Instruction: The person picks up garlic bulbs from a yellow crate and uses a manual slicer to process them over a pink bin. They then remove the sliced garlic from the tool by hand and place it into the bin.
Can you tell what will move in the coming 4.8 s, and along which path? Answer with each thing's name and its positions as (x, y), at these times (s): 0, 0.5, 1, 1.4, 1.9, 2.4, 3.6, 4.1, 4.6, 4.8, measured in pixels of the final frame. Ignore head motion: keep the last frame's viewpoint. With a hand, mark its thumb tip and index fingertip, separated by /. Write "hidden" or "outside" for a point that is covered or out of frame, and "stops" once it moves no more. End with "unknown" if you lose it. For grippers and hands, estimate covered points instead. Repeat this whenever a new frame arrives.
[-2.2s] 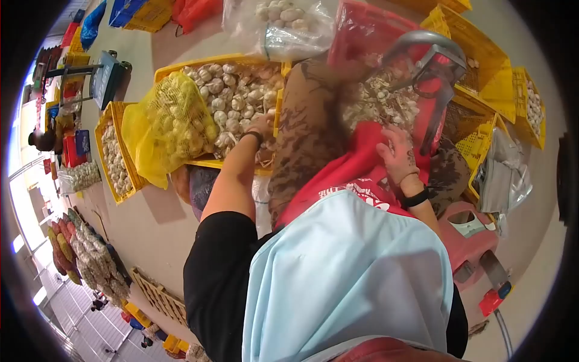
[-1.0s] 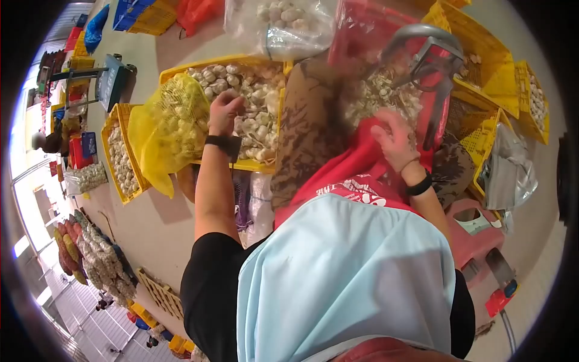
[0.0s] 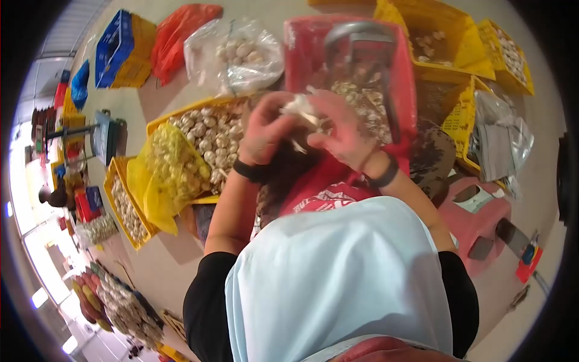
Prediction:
white garlic bulb: (299, 108) (338, 120) (340, 111) (352, 111) (349, 102) (348, 110) (347, 123) stops
left hand: (293, 118)/(291, 98) (348, 126)/(349, 115) (328, 97)/(346, 107) (342, 98)/(360, 109) (338, 89)/(360, 96) (351, 122)/(355, 112) (353, 138)/(346, 97) (351, 135)/(349, 97) (350, 135)/(351, 99) (353, 137)/(352, 101)
right hand: (317, 134)/(313, 102) (361, 115)/(362, 116) (382, 128)/(391, 105) (401, 138)/(402, 122) (378, 120)/(388, 97) (358, 131)/(357, 109) (361, 121)/(362, 114) (354, 123)/(360, 117) (353, 121)/(356, 119) (356, 119)/(356, 119)

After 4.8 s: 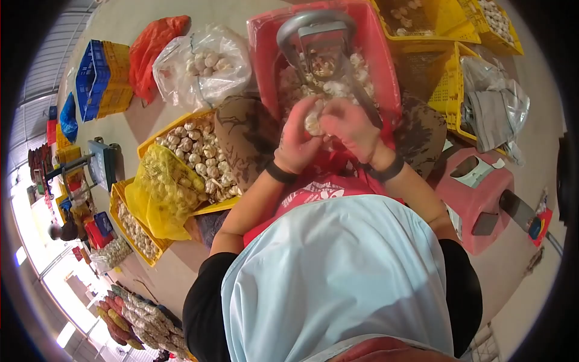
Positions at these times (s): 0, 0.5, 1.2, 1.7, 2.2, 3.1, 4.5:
white garlic bulb: (314, 122) (311, 120) (422, 88) hidden hidden hidden hidden
left hand: (325, 134)/(317, 98) (324, 137)/(314, 98) (178, 150)/(179, 144) (234, 169)/(220, 165) (172, 140)/(165, 137) (204, 141)/(199, 131) (316, 141)/(306, 102)
right hand: (322, 116)/(323, 115) (364, 114)/(362, 97) (436, 85)/(423, 79) (417, 61)/(401, 52) (397, 70)/(389, 62) (410, 88)/(403, 80) (338, 126)/(335, 108)

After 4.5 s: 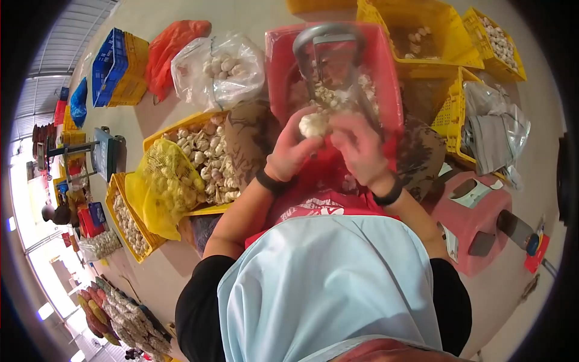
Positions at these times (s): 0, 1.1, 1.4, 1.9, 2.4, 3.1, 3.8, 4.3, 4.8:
white garlic bulb: (313, 126) (327, 100) (328, 99) (317, 114) (330, 128) (321, 129) (322, 129) (308, 134) (330, 105)
left hand: (321, 144)/(315, 108) (336, 108)/(340, 90) (338, 106)/(342, 92) (324, 121)/(316, 97) (322, 117)/(331, 142) (313, 120)/(327, 127) (323, 134)/(324, 117) (308, 135)/(316, 115) (323, 97)/(337, 100)
right hand: (343, 132)/(342, 114) (364, 132)/(371, 111) (359, 128)/(369, 110) (332, 135)/(342, 103) (324, 134)/(328, 115) (331, 125)/(329, 122) (328, 134)/(325, 124) (363, 130)/(364, 116) (369, 133)/(376, 117)

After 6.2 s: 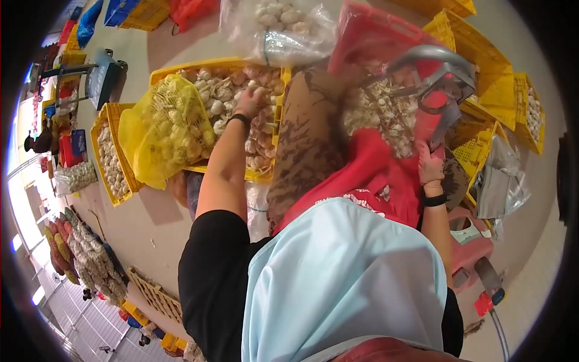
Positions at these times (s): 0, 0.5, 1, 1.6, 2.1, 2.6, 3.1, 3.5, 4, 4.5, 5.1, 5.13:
metal lever garlic slicer: (441, 87) (436, 73) (439, 78) (443, 85) stops
papery garlic bulb: (256, 90) (276, 69) (507, 50) hidden hidden hidden hidden hidden hidden hidden hidden hidden
handful of garlic bulbs: hidden hidden hidden hidden hidden (268, 105) (327, 140) (441, 175) (382, 146) (292, 139) (350, 133) (350, 133)
left hand: (261, 96)/(258, 88) (249, 70)/(266, 64) (470, 21)/(474, 4) (252, 108)/(250, 101) (262, 114)/(262, 108) (272, 116)/(272, 104) (327, 148)/(320, 127) (238, 109)/(235, 104) (236, 105)/(239, 101) (271, 145)/(277, 138) (257, 119)/(254, 105) (263, 113)/(258, 95)
right hand: (422, 142)/(428, 134) (419, 139)/(427, 129) (415, 139)/(424, 127) (442, 142)/(455, 129) (397, 274)/(375, 267) (451, 272)/(422, 271) (353, 128)/(330, 109) (457, 160)/(440, 159) (395, 137)/(372, 128) (284, 152)/(276, 126) (341, 141)/(333, 119) (341, 141)/(332, 119)

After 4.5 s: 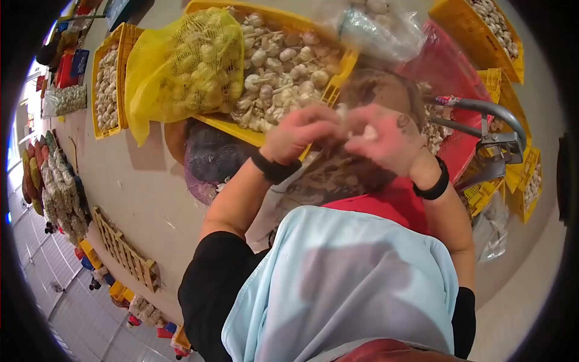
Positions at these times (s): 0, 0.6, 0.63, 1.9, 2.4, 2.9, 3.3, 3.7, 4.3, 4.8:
handful of garlic bulbs: (367, 133) (421, 151) (421, 152) (370, 143) (371, 140) (370, 142) (352, 136) (327, 132) (467, 230) hidden
small garlic bulb: hidden hidden hidden hidden hidden (262, 108) (270, 107) (334, 146) (476, 223) hidden
left hand: (339, 129)/(344, 123) (306, 90)/(308, 73) (315, 87)/(317, 66) (265, 97)/(238, 100) (279, 110)/(282, 104) (273, 113)/(266, 108) (262, 102)/(279, 93) (327, 149)/(323, 110) (280, 119)/(275, 101) (268, 111)/(269, 102)
right hand: (353, 144)/(353, 111) (409, 155)/(409, 130) (409, 155)/(408, 130) (364, 160)/(363, 131) (366, 158)/(363, 129) (364, 158)/(362, 130) (346, 147)/(341, 119) (324, 154)/(316, 111) (474, 238)/(478, 207) (546, 198)/(540, 182)

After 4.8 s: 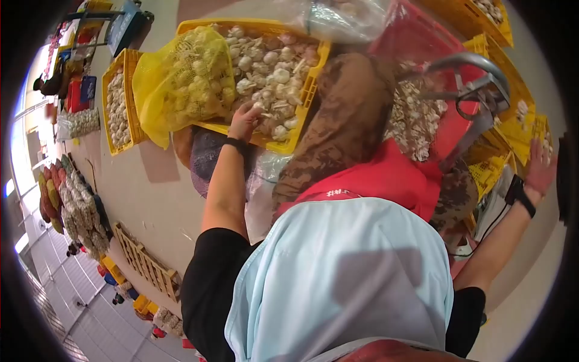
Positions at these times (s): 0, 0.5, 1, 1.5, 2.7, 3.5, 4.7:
long-stemmed garlic bulb: (260, 105) (262, 99) (306, 84) (445, 187) (317, 103) (425, 141) (457, 119)
left hand: (258, 110)/(259, 102) (237, 104)/(257, 93) (266, 91)/(276, 74) (257, 92)/(259, 89) (293, 84)/(327, 99) (427, 163)/(441, 117) (463, 137)/(466, 124)
right hand: (554, 153)/(545, 138) (298, 110)/(288, 83) (333, 79)/(310, 70) (470, 180)/(440, 163) (314, 127)/(309, 78) (416, 160)/(445, 132) (453, 165)/(459, 156)

